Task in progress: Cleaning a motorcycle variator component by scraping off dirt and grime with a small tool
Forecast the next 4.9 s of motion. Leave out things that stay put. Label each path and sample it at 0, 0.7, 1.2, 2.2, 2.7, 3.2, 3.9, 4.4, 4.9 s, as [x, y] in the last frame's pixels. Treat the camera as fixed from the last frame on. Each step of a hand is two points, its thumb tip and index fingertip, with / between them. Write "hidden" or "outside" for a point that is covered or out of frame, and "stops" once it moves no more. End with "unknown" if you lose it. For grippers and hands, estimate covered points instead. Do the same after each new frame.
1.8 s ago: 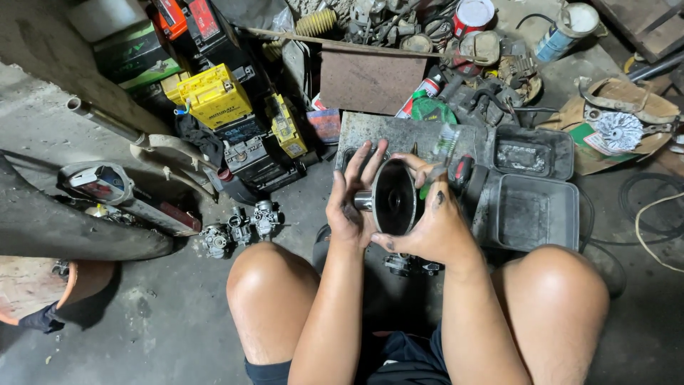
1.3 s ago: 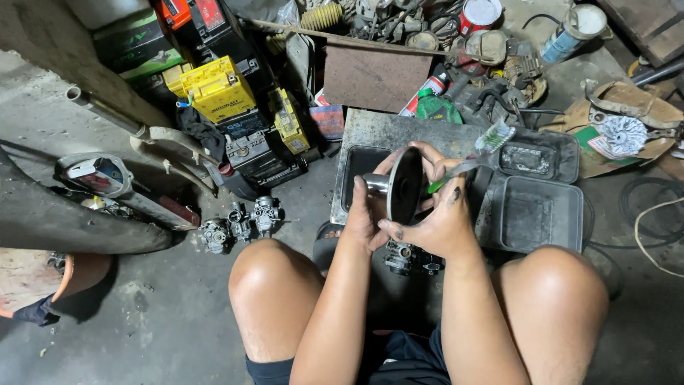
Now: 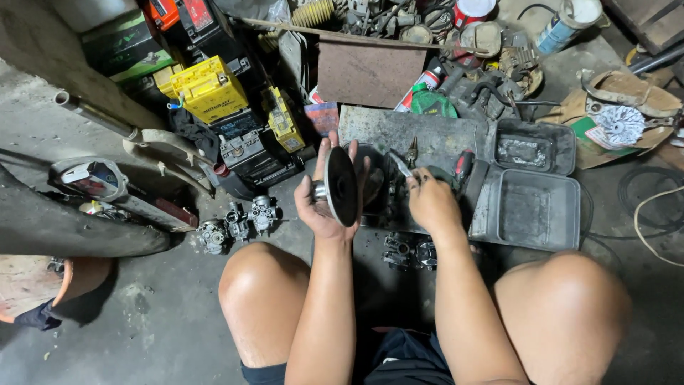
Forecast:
dirty green-handled toothbrush: [408, 173] [409, 182] [405, 180] [377, 202] [381, 210] [363, 216] [388, 208] [390, 208] [374, 217]
left hand: [305, 177]/[324, 138] [317, 182]/[334, 137] [322, 185]/[337, 138] [306, 185]/[325, 138] [302, 185]/[324, 139] [305, 180]/[327, 138] [304, 181]/[327, 139] [307, 182]/[330, 140] [311, 181]/[334, 140]
right hand: [410, 181]/[411, 177] [407, 188]/[400, 182] [406, 182]/[401, 173] [400, 210]/[392, 221] [402, 217]/[395, 217] [386, 224]/[385, 237] [409, 215]/[400, 215] [411, 213]/[403, 214] [396, 222]/[388, 223]

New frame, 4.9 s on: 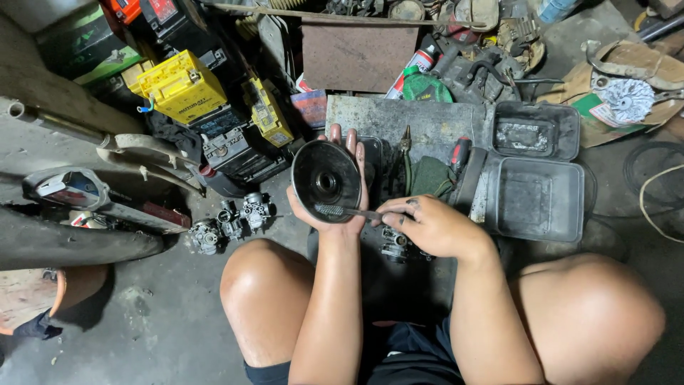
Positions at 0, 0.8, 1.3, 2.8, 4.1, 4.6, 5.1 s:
round steel variator pulley with shaft: [326, 182] [327, 180] [357, 181] [358, 154] [335, 152] [332, 157] [320, 157]
dirty green-handled toothbrush: [363, 214] [400, 166] [393, 151] [386, 150] [402, 168] [398, 157] [368, 185]
left hand: [296, 180]/[317, 135] [298, 177]/[323, 132] [325, 172]/[355, 131] [338, 148]/[369, 147] [345, 161]/[322, 145] [294, 166]/[329, 137] [277, 167]/[326, 134]
right hand: [386, 219]/[379, 218] [403, 181]/[397, 175] [352, 225]/[401, 163] [352, 193]/[378, 137] [403, 176]/[396, 168] [408, 168]/[406, 162] [388, 186]/[383, 188]

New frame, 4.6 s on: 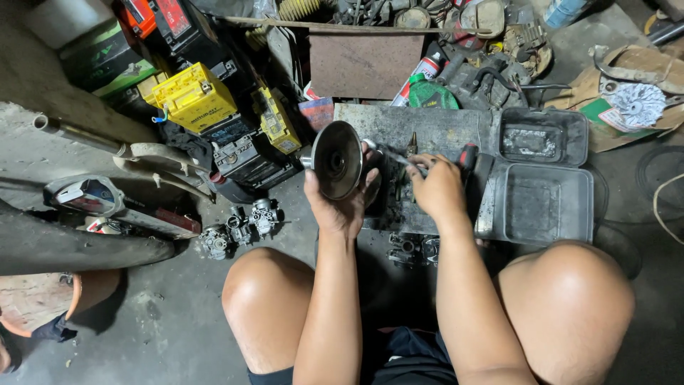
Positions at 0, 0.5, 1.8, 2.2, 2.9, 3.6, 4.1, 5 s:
round steel variator pulley with shaft: [336, 160] [324, 161] [322, 162] [323, 161] [338, 157] [325, 159] [315, 162] [320, 164]
dirty green-handled toothbrush: [402, 160] [371, 188] [376, 183] [378, 166] [406, 174] [396, 159] [371, 182] [376, 175]
left hand: [298, 170]/[333, 142] [282, 171]/[330, 138] [282, 172]/[329, 142] [288, 169]/[322, 146] [355, 170]/[319, 140] [305, 169]/[319, 141] [277, 175]/[309, 140] [281, 173]/[314, 143]
right hand: [412, 171]/[411, 165] [391, 189]/[387, 191] [391, 186]/[390, 185] [395, 172]/[392, 174] [411, 184]/[403, 172] [405, 167]/[405, 169] [390, 188]/[382, 192] [393, 183]/[389, 180]

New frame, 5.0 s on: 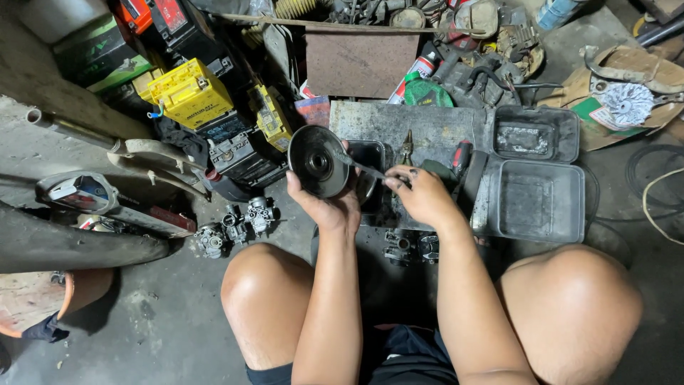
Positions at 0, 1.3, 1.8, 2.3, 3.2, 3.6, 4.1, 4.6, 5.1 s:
round steel variator pulley with shaft: [318, 161] [320, 159] [319, 157] [317, 158] [319, 160] [327, 162] [323, 161] [323, 159] [333, 157]
dirty green-handled toothbrush: [374, 173] [376, 180] [370, 183] [369, 192] [367, 197] [371, 177] [376, 190] [378, 175] [405, 175]
left hand: [279, 170]/[313, 140] [313, 163]/[304, 143] [295, 167]/[316, 140] [289, 171]/[309, 141] [281, 179]/[310, 138] [293, 179]/[318, 144] [287, 177]/[317, 138] [317, 171]/[306, 143] [344, 178]/[312, 137]
right hand: [391, 181]/[387, 178] [393, 188]/[388, 197] [385, 195]/[380, 200] [391, 203]/[386, 212] [387, 211]/[382, 219] [385, 192]/[380, 195] [396, 201]/[389, 207] [398, 193]/[391, 198] [411, 179]/[410, 178]

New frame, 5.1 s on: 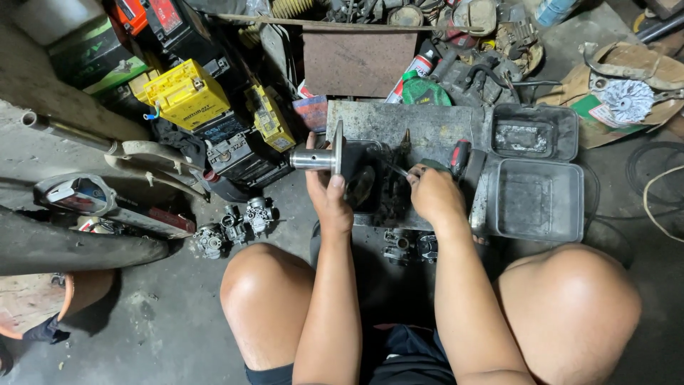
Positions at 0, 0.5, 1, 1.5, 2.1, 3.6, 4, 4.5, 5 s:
round steel variator pulley with shaft: [331, 157] [331, 157] [318, 159] [313, 160] [312, 157] [325, 159] stops
dirty green-handled toothbrush: [404, 174] [399, 178] [395, 161] [369, 184] [378, 160] [374, 164] [372, 171] [365, 197] [369, 184]
left hand: [342, 178]/[310, 137] [340, 179]/[309, 136] [293, 179]/[304, 141] [271, 178]/[302, 138] [277, 177]/[297, 146] [289, 174]/[315, 139] [287, 174]/[312, 140] [275, 176]/[305, 138] [294, 178]/[319, 137]
right hand: [410, 179]/[409, 177] [402, 184]/[403, 171] [403, 167]/[399, 167] [388, 189]/[383, 189] [393, 169]/[385, 164] [387, 175]/[383, 170] [388, 181]/[381, 179] [384, 205]/[377, 217] [386, 193]/[381, 202]

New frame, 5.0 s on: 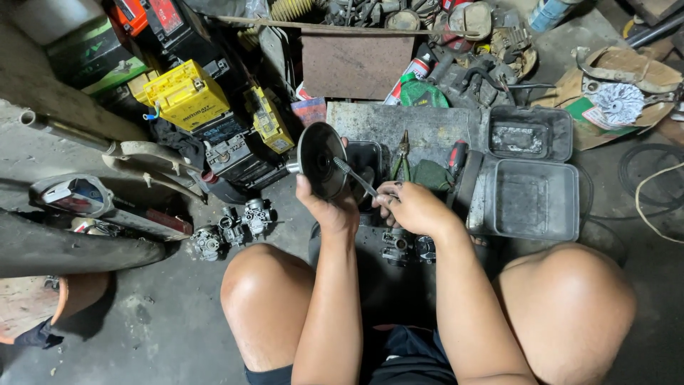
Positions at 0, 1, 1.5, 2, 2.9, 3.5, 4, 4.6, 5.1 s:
round steel variator pulley with shaft: [320, 160] [327, 155] [335, 158] [334, 158] [341, 158] [340, 156] [331, 158] [326, 159] [318, 159]
dirty green-handled toothbrush: [367, 186] [374, 207] [374, 180] [373, 203] [377, 209] [395, 171] [398, 178] [391, 171] [384, 171]
left hand: [292, 180]/[318, 139] [309, 176]/[314, 140] [310, 173]/[333, 142] [299, 178]/[326, 134] [303, 174]/[338, 133] [352, 174]/[314, 138] [340, 175]/[312, 139] [304, 173]/[322, 135] [283, 176]/[303, 138]
right hand: [384, 195]/[379, 204] [383, 211]/[382, 227] [384, 199]/[376, 204] [381, 213]/[377, 224] [385, 214]/[380, 227] [403, 184]/[401, 183] [400, 182]/[400, 177] [397, 173]/[400, 176] [388, 172]/[386, 178]

